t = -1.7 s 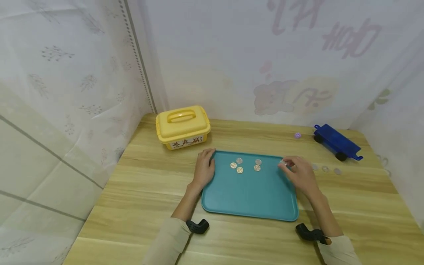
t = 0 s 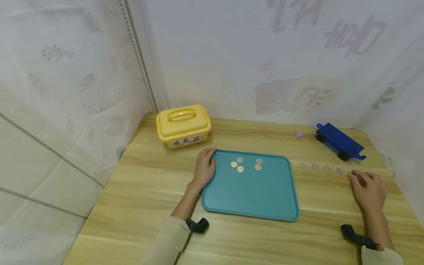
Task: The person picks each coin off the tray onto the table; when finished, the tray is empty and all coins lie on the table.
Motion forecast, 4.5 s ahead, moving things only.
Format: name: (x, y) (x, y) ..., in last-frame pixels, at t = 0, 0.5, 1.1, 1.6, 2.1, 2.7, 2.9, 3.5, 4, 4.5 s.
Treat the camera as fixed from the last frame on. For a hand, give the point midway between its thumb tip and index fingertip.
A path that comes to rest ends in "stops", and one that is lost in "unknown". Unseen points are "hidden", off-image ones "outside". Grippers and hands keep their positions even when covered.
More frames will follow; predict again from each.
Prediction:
right hand: (353, 174) (354, 175) (359, 173) (325, 163) (286, 164) (251, 167) (242, 168) (235, 169) stops

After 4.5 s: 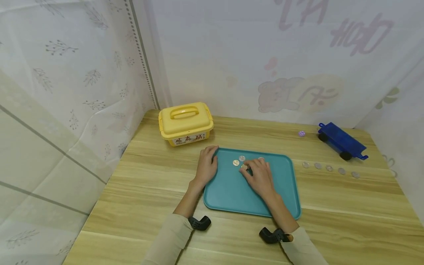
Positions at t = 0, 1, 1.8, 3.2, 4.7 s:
gold coin: (244, 167) (264, 166) (302, 173) stops
right hand: (238, 168) (259, 168) (300, 173) (298, 174) (249, 162)

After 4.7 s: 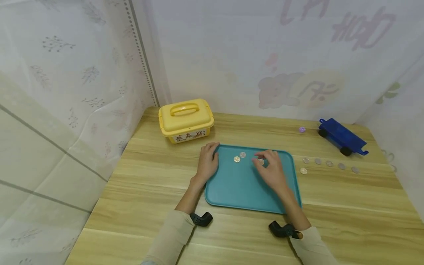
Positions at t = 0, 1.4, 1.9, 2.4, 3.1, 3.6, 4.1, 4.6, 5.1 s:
gold coin: (237, 159) (236, 163) (234, 163) (233, 164) (232, 166) (237, 166) (292, 163) (310, 166) (313, 169)
right hand: (250, 158) (231, 164) (227, 165) (226, 166) (224, 168) (231, 168) (287, 164) (309, 166) (311, 169)

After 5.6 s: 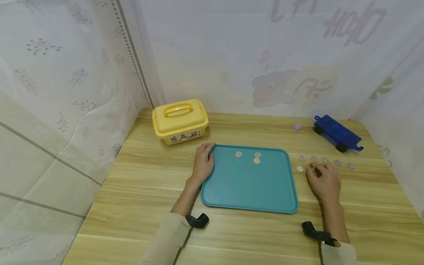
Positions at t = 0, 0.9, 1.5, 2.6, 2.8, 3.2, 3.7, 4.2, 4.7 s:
right hand: (307, 168) (310, 162) (256, 154) (234, 155) (235, 157) (235, 158) (236, 158) (233, 158) (229, 159)

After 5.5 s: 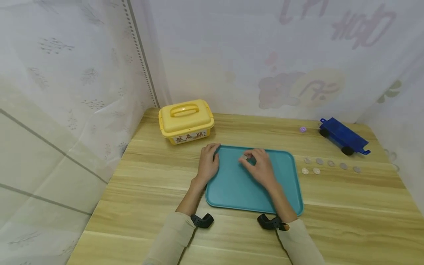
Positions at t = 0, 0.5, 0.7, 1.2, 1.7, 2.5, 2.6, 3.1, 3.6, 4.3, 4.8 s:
silver coin: (244, 158) (281, 158) (297, 164) (316, 169) (325, 172) stops
right hand: (237, 159) (278, 159) (292, 163) (315, 169) (324, 172) (325, 172) (326, 170) (330, 170) (299, 163) (258, 163) (258, 164)

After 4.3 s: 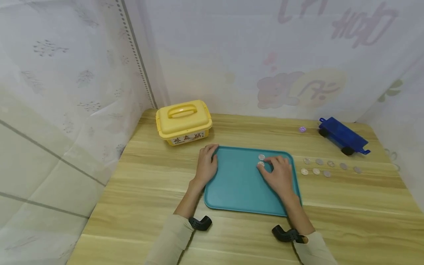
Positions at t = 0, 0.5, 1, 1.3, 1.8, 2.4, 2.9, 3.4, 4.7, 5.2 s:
pale gold coin: (260, 164) (261, 164) (260, 164) (261, 165) (268, 164) (327, 172) (336, 174) (336, 175) stops
right hand: (257, 164) (257, 165) (253, 165) (253, 166) (262, 164) (325, 171) (335, 176) (336, 175) (262, 156) (257, 158)

